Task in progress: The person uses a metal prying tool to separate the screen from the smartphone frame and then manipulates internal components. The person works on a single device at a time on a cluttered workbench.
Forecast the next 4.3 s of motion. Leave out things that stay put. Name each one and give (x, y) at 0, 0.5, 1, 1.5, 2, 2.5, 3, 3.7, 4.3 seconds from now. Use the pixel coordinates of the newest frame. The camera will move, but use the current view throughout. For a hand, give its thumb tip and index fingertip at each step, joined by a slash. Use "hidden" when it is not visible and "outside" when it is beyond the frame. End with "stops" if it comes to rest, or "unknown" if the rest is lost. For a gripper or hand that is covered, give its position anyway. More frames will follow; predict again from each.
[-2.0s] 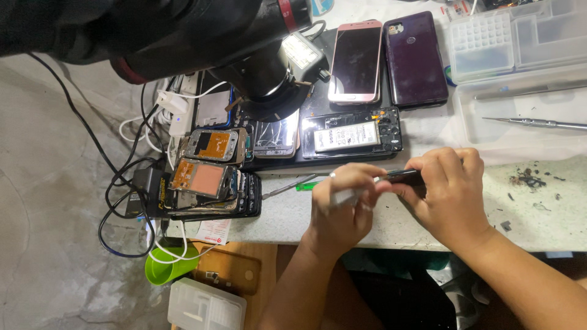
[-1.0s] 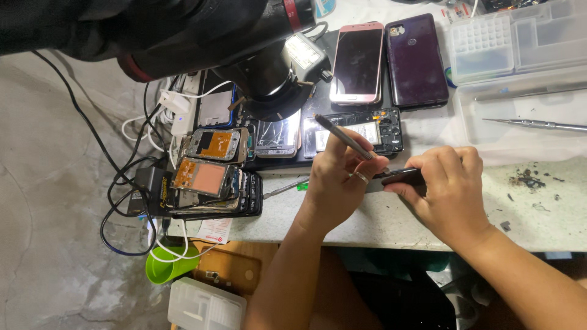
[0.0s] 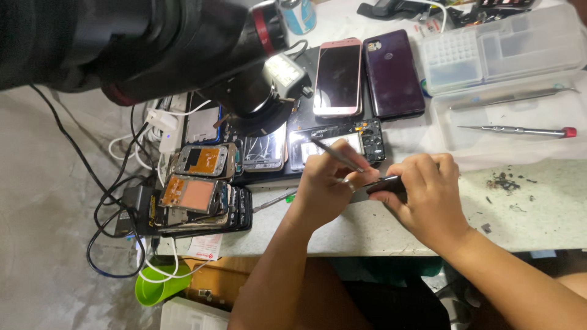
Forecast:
grey metal pry tool: (343, 159) (324, 177) (331, 172) (344, 168) (330, 185) (327, 181) (335, 173) (346, 164) (362, 164)
black smartphone under repair: (382, 184) (384, 184) (384, 184) (381, 185) (377, 183) (385, 181) stops
left hand: (374, 175)/(365, 169) (363, 180)/(346, 177) (367, 177)/(354, 174) (373, 178)/(361, 176) (365, 186)/(355, 181) (365, 180)/(355, 180) (371, 176)/(358, 173) (375, 174)/(366, 169) (385, 177)/(375, 167)
right hand: (373, 197)/(392, 172) (374, 199)/(394, 173) (373, 197)/(394, 173) (370, 196)/(388, 173) (382, 180)/(395, 163) (397, 173)/(408, 174) (400, 171)/(414, 169) (401, 175)/(418, 172) (397, 177)/(412, 176)

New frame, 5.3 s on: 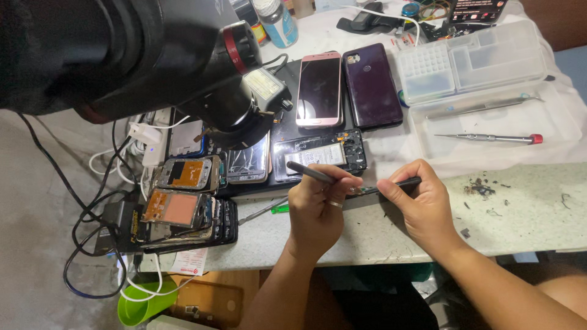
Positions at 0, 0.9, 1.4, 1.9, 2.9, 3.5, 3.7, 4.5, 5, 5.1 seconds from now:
grey metal pry tool: (318, 175) (313, 167) (324, 163) (336, 184) (344, 185) (347, 182) (346, 184) (312, 176) (318, 174) (319, 175)
left hand: (348, 177)/(345, 178) (343, 170)/(338, 166) (353, 170)/(351, 168) (365, 185)/(361, 182) (369, 186)/(365, 184) (373, 188)/(366, 184) (372, 197)/(366, 185) (351, 178)/(346, 176) stops

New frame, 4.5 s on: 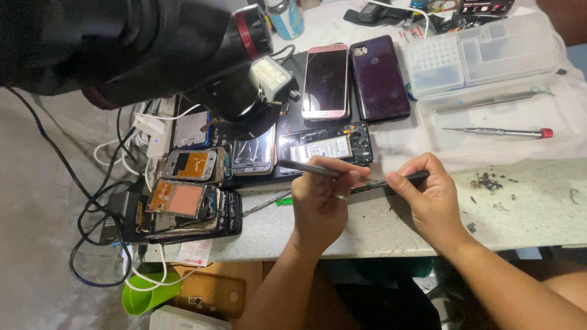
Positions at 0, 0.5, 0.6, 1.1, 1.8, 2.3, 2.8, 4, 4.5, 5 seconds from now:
grey metal pry tool: (317, 170) (323, 167) (324, 168) (335, 170) (348, 175) (337, 173) (330, 169) (352, 177) (331, 165) (329, 165)
left hand: (356, 171)/(352, 170) (357, 172)/(354, 171) (358, 173)/(354, 171) (365, 175)/(363, 172) (372, 179)/(372, 177) (368, 176)/(362, 174) (362, 173)/(359, 173) (376, 181)/(373, 178) (365, 171)/(358, 172) (363, 169)/(357, 170)

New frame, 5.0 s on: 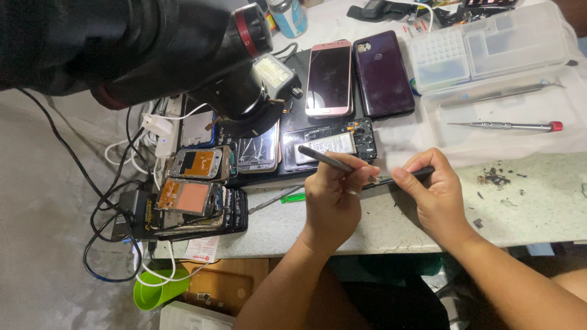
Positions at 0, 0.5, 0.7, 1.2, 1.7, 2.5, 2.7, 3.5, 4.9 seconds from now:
grey metal pry tool: (333, 162) (358, 165) (367, 166) (379, 158) (372, 162) (344, 168) (354, 167) (355, 165) (365, 171)
left hand: (368, 166)/(361, 167) (380, 173)/(378, 170) (385, 174)/(383, 170) (389, 174)/(385, 168) (386, 179)/(382, 157) (376, 172)/(362, 167) (380, 174)/(369, 168) (382, 173)/(370, 168) (386, 176)/(376, 172)

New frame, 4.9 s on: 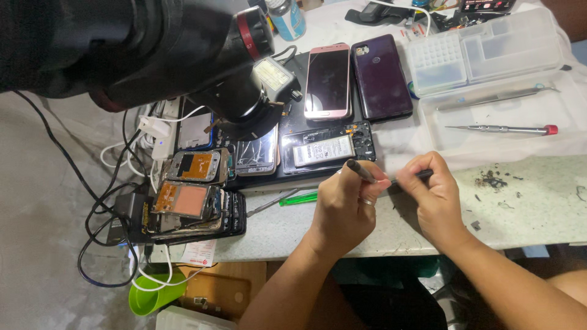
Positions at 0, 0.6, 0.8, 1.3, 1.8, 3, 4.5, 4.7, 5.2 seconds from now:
grey metal pry tool: (363, 173) (350, 166) (345, 163) (345, 156) (376, 149) (349, 156) (374, 146) (383, 150) (379, 157)
left hand: (384, 178)/(374, 175) (378, 173)/(366, 167) (376, 171)/(364, 167) (374, 165)/(363, 160) (393, 169)/(382, 162) (380, 165)/(367, 160) (393, 168)/(383, 161) (397, 169)/(389, 162) (391, 177)/(386, 163)

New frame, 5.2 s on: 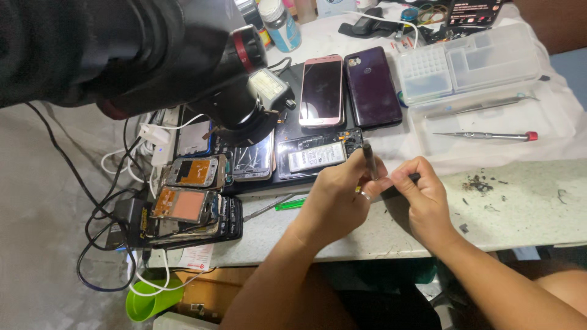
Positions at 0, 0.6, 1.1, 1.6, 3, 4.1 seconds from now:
grey metal pry tool: (371, 162) (348, 175) (349, 180) (349, 179) (328, 176) (343, 167)
black smartphone under repair: (380, 186) (368, 192) (363, 192) (367, 190) (366, 195) (370, 195)
left hand: (383, 182)/(377, 169) (365, 190)/(358, 183) (368, 200)/(352, 189) (368, 193)/(362, 178) (357, 183)/(356, 188) (367, 182)/(365, 186)
right hand: (396, 174)/(398, 179) (379, 187)/(381, 191) (375, 191)/(368, 199) (376, 191)/(372, 199) (380, 189)/(376, 196) (382, 187)/(379, 197)

